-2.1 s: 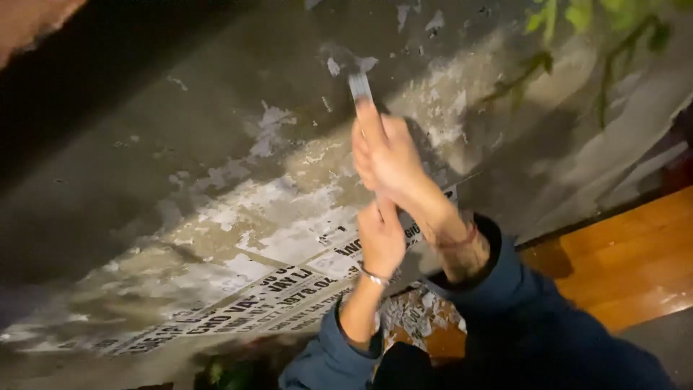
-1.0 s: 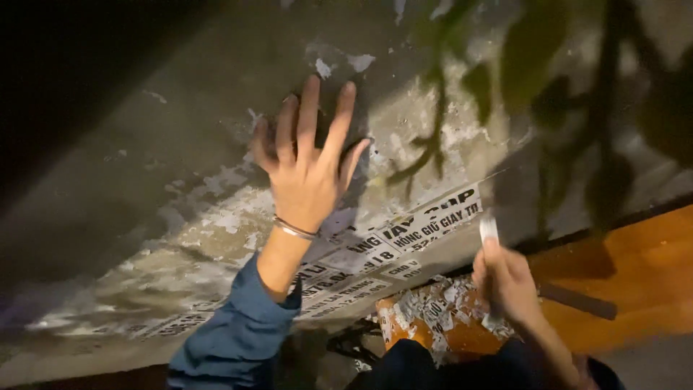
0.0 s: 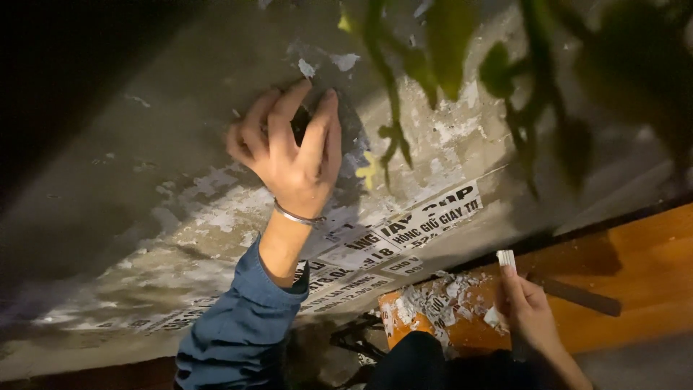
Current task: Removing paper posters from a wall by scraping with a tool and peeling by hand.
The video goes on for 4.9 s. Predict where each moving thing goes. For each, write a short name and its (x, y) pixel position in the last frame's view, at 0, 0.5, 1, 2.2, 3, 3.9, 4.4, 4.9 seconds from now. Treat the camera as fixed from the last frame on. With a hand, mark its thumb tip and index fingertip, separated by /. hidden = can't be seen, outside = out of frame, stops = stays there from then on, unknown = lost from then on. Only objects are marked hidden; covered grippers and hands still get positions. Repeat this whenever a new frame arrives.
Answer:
white plastic scraper strip: (507, 263) (509, 265) (527, 267) (531, 269) (535, 272) (538, 271) (529, 270) (532, 273)
left hand: (319, 97)/(337, 99) (327, 89)/(323, 96) (314, 90)/(319, 98) (330, 92)/(319, 104) (328, 111)/(327, 119) (335, 90)/(322, 99) (304, 127)/(283, 130) (337, 105)/(319, 112)
right hand: (505, 274)/(500, 307) (508, 275)/(502, 306) (526, 273)/(518, 311) (529, 275)/(522, 306) (533, 278)/(524, 310) (533, 276)/(526, 303) (524, 276)/(513, 304) (527, 279)/(514, 293)

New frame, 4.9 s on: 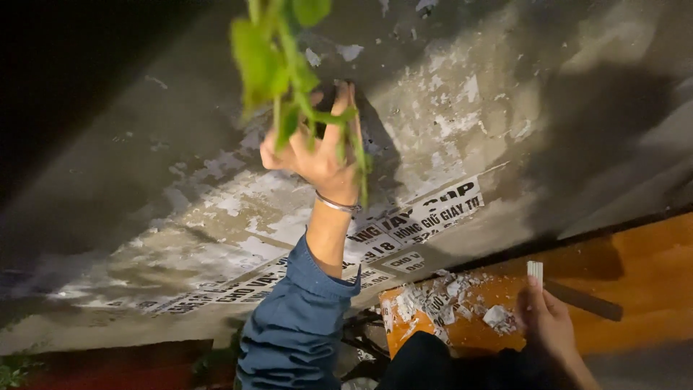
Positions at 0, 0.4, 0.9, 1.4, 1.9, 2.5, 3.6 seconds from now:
white plastic scraper strip: (535, 273) (538, 273) (537, 275) (536, 275) (540, 275) (548, 276) (373, 299)
left hand: (349, 95)/(331, 101) (344, 82)/(333, 86) (333, 97)/(318, 109) (348, 98)/(344, 90) (342, 85)/(340, 88) (303, 105)/(306, 98) (368, 325)/(401, 342)
right hand: (529, 278)/(515, 292) (532, 279)/(520, 299) (531, 280)/(522, 312) (528, 279)/(519, 308) (534, 280)/(522, 300) (539, 281)/(527, 298) (358, 92)/(362, 87)

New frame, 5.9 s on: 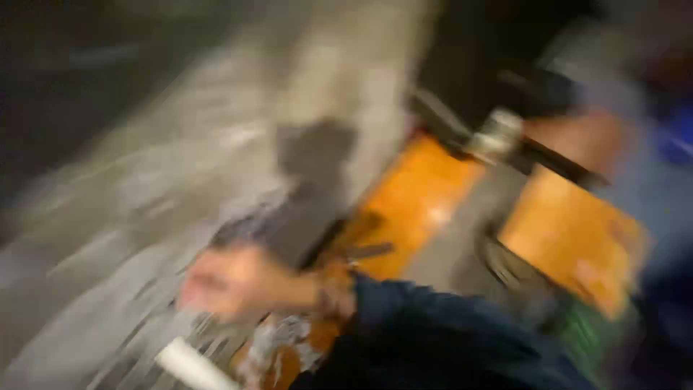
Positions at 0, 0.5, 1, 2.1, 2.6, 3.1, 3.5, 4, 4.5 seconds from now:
white plastic scraper strip: hidden (407, 290) (498, 277) (531, 297) (544, 301) (561, 318) outside outside (676, 369)
right hand: (214, 279)/(219, 284) (393, 309)/(380, 305) (494, 289)/(476, 285) (523, 303)/(516, 324) (537, 307)/(514, 306) (580, 314)/(556, 311) outside outside (685, 365)/(675, 346)

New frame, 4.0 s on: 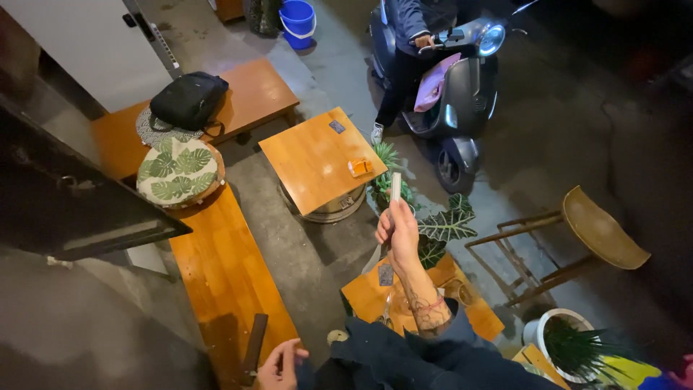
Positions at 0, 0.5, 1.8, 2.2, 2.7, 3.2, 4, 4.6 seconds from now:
white plastic scraper strip: (394, 204) (383, 213) (339, 256) (330, 265) (361, 259) (356, 269) (334, 315) (328, 313)
left hand: (292, 343)/(301, 342) (294, 346)/(299, 353) (294, 342)/(286, 372) (301, 337)/(292, 369) (309, 323)/(303, 330) (292, 315)/(304, 307) (316, 335)/(322, 324) (300, 334)/(300, 328)
right hand: (393, 201)/(384, 190) (382, 209)/(371, 201) (324, 257)/(340, 272) (316, 268)/(326, 279) (343, 252)/(344, 263) (340, 264)/(333, 265) (352, 269)/(336, 286) (354, 263)/(339, 283)

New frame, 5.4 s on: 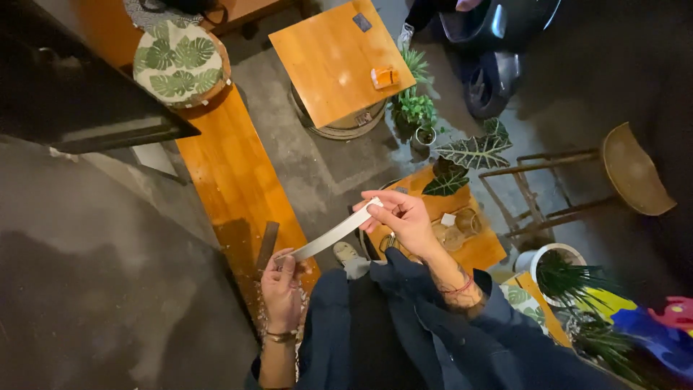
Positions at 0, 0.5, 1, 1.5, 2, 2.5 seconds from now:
white plastic scraper strip: (337, 233) (323, 235) (282, 187) (263, 146) (258, 137) (254, 101)
left hand: (290, 258)/(294, 252) (276, 259)/(285, 260) unknown
right hand: (372, 208)/(361, 195) (368, 191)/(354, 195) (337, 133)/(325, 135) (325, 121)/(310, 117) (278, 125)/(262, 115) (275, 118)/(282, 119)

